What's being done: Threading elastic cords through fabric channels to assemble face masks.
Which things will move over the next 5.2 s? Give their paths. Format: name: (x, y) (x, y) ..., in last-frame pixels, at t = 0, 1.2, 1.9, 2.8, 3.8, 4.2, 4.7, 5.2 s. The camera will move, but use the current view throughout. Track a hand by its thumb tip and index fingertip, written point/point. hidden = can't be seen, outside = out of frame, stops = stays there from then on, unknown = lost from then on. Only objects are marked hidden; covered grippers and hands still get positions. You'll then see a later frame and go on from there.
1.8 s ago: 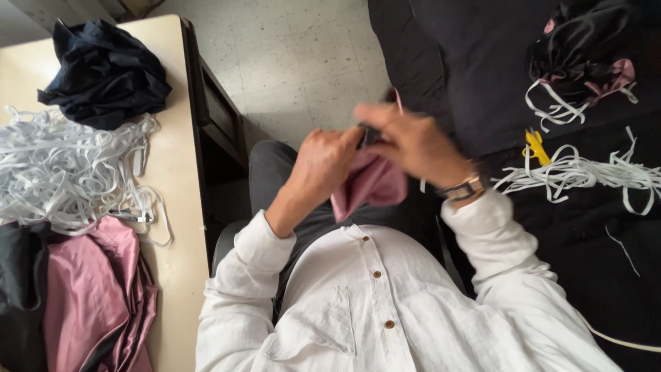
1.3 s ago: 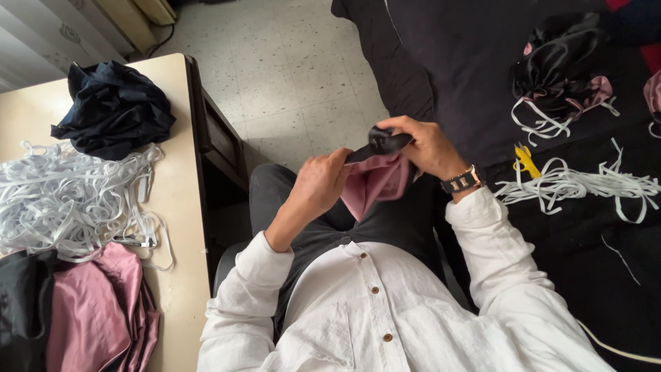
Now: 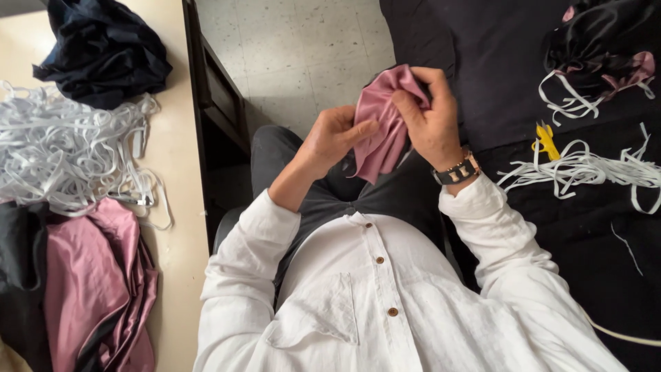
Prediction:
pink and black satin fabric piece: (384, 122) (371, 147) (372, 128) (387, 112) (372, 154) (372, 152) (361, 166) (374, 146)
white elastic cord: hidden hidden hidden hidden (412, 173) (411, 168) (397, 182) (410, 171)
left hand: (375, 124)/(377, 128) (366, 114)/(371, 113) (364, 110)/(366, 116) (342, 115)/(327, 118) (364, 131)/(363, 143) (367, 124)/(373, 129) (364, 121)/(372, 124) (369, 127)/(372, 130)
right hand: (396, 94)/(409, 77) (372, 123)/(386, 103) (378, 116)/(396, 71) (444, 89)/(434, 70) (392, 113)/(396, 94) (388, 114)/(398, 85) (370, 137)/(373, 114) (384, 115)/(391, 87)

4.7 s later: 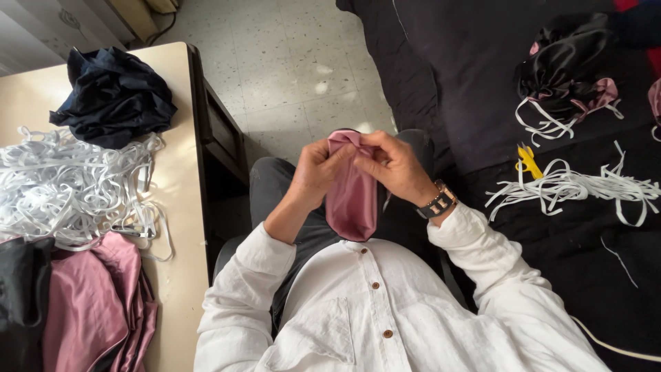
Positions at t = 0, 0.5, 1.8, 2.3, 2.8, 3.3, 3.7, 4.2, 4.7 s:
pink and black satin fabric piece: (351, 188) (363, 169) (370, 155) (367, 171) (371, 144) (360, 158) (375, 167) (360, 169) (351, 152)
white elastic cord: (386, 202) (398, 191) hidden (396, 199) (406, 160) (408, 146) (390, 122) (389, 143) (389, 165)
left hand: (351, 146)/(360, 149) (357, 152)/(360, 154) (363, 151)/(367, 152) (359, 152)/(367, 160) (334, 161)/(330, 157) (341, 156)/(334, 151) (345, 163)/(341, 161) (353, 149)/(364, 149) (335, 133)/(326, 114)
right hand: (358, 161)/(360, 140) (369, 140)/(374, 115) (380, 135)/(388, 120) (371, 153)/(377, 134) (403, 123)/(404, 115) (374, 154)/(382, 99) (387, 146)/(381, 138) (369, 146)/(364, 126) (359, 165)/(369, 134)

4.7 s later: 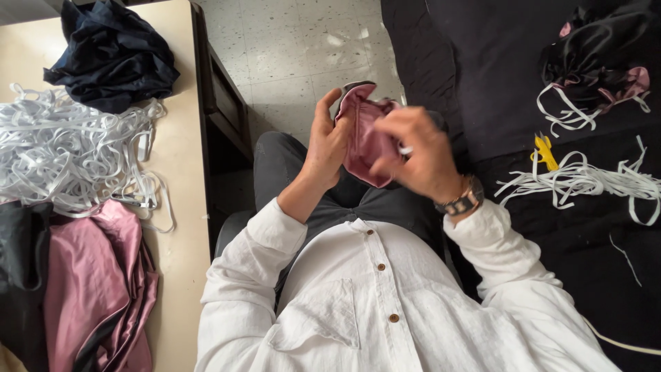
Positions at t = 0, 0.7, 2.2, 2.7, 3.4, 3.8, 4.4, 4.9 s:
pink and black satin fabric piece: (366, 134) (387, 155) (375, 161) (377, 165) (368, 162) (370, 168) (366, 172) (376, 158)
white elastic cord: (405, 151) (426, 183) (428, 180) (421, 182) (434, 177) (426, 181) (415, 187) (436, 175)
left hand: (349, 112)/(341, 91) (383, 147)/(382, 122) (361, 129)/(359, 128) (384, 132)/(381, 134) (352, 132)/(351, 132) (378, 135)/(376, 135) (372, 140)/(367, 138) (375, 130)/(370, 134)
right hand: (374, 148)/(389, 116) (399, 126)/(387, 124) (393, 134)/(389, 131) (385, 148)/(375, 128) (395, 142)/(394, 137) (385, 150)/(380, 140) (370, 158)/(374, 160) (408, 123)/(408, 135)

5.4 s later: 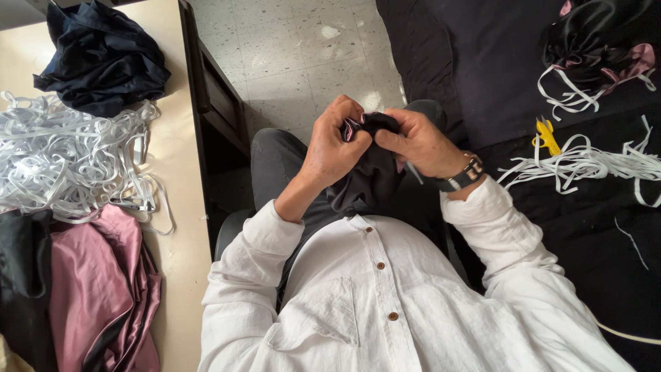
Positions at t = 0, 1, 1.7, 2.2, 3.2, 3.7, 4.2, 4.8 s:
pink and black satin fabric piece: (370, 163) (371, 161) (375, 149) (373, 158) (374, 158) (372, 154) (381, 155) (382, 159)
white elastic cord: (415, 173) hidden (429, 158) (421, 167) hidden hidden (420, 113) (421, 120)
left hand: (360, 133)/(356, 124) (373, 130)/(370, 121) (355, 124)/(358, 121) (377, 124)/(371, 120) (378, 133)/(368, 129) (372, 126)/(374, 123) (361, 125)/(355, 125) (375, 128)/(369, 130)
right hand: (376, 139)/(367, 135) (380, 122)/(375, 123) (394, 128)/(389, 118) (379, 143)/(367, 119) (386, 143)/(382, 135) (398, 145)/(389, 136) (414, 121)/(408, 127) (401, 139)/(395, 128)

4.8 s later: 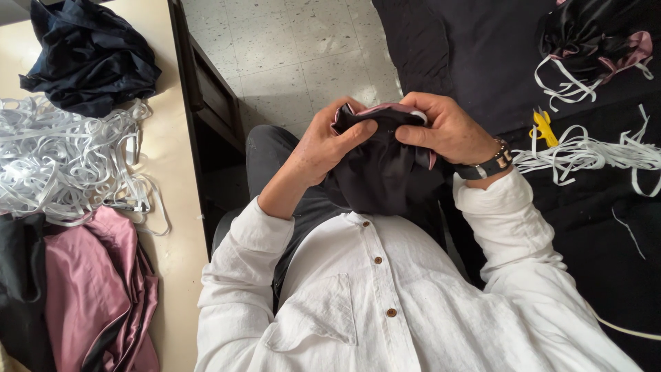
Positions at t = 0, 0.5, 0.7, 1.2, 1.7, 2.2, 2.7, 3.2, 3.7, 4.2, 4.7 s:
pink and black satin fabric piece: (380, 155) (372, 147) (375, 146) (379, 154) (379, 153) (378, 153) (367, 151) (367, 158) (374, 162) (366, 151) (370, 153)
white elastic cord: (419, 115) (415, 106) (418, 100) (411, 107) (413, 107) (404, 115) (396, 119) (391, 113) (408, 128) (396, 129) (395, 120)
left hand: (373, 123)/(366, 125) (355, 113)/(351, 114) (355, 116)/(352, 117) (351, 128)/(343, 126) (374, 122)/(367, 127) (358, 123)/(358, 124) (368, 117)/(352, 113) (367, 126)/(365, 122) (377, 136)/(375, 126) (357, 125)/(351, 118) (355, 131)/(351, 122)
right hand: (399, 134)/(393, 123) (409, 116)/(404, 116) (412, 109)/(405, 111) (404, 116)/(395, 118) (402, 117)/(391, 116) (391, 126)/(388, 117) (371, 135)/(381, 123) (376, 132)/(382, 106) (392, 139)/(392, 127) (378, 135)/(387, 116) (381, 121)/(384, 104)

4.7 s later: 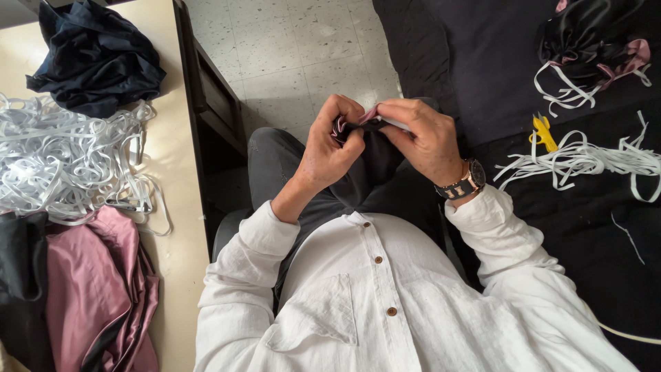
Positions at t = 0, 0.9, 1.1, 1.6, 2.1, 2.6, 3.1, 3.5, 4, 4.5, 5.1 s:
pink and black satin fabric piece: (370, 155) (369, 161) (374, 164) (400, 160) (384, 168) (386, 177) (385, 175) (377, 170) (374, 161) (363, 171) (359, 170)
white elastic cord: (395, 123) (380, 125) (387, 125) (431, 117) (395, 132) (400, 138) (388, 140) (380, 132) (378, 130) (371, 120) (394, 132)
thin metal threading needle: hidden hidden hidden (467, 88) (391, 102) (436, 93) (530, 60) (510, 119) (511, 121) (515, 125) (515, 125)
left hand: (355, 134)/(351, 125) (358, 116)/(355, 116) (360, 119)/(362, 119) (385, 154)/(383, 151) (385, 145)/(388, 138) (394, 155)/(389, 154) (388, 151)/(378, 156) (377, 143)/(380, 136) (372, 137)/(377, 129) (372, 133)/(377, 127) (369, 135)/(369, 135)
right hand: (380, 124)/(383, 107) (376, 129)/(373, 117) (381, 133)/(381, 129) (465, 85)/(458, 89) (407, 119)/(405, 109) (418, 114)/(409, 111) (510, 75)/(499, 77) (502, 122)/(512, 122) (502, 122)/(509, 113) (379, 132)/(360, 120) (367, 131)/(372, 126)

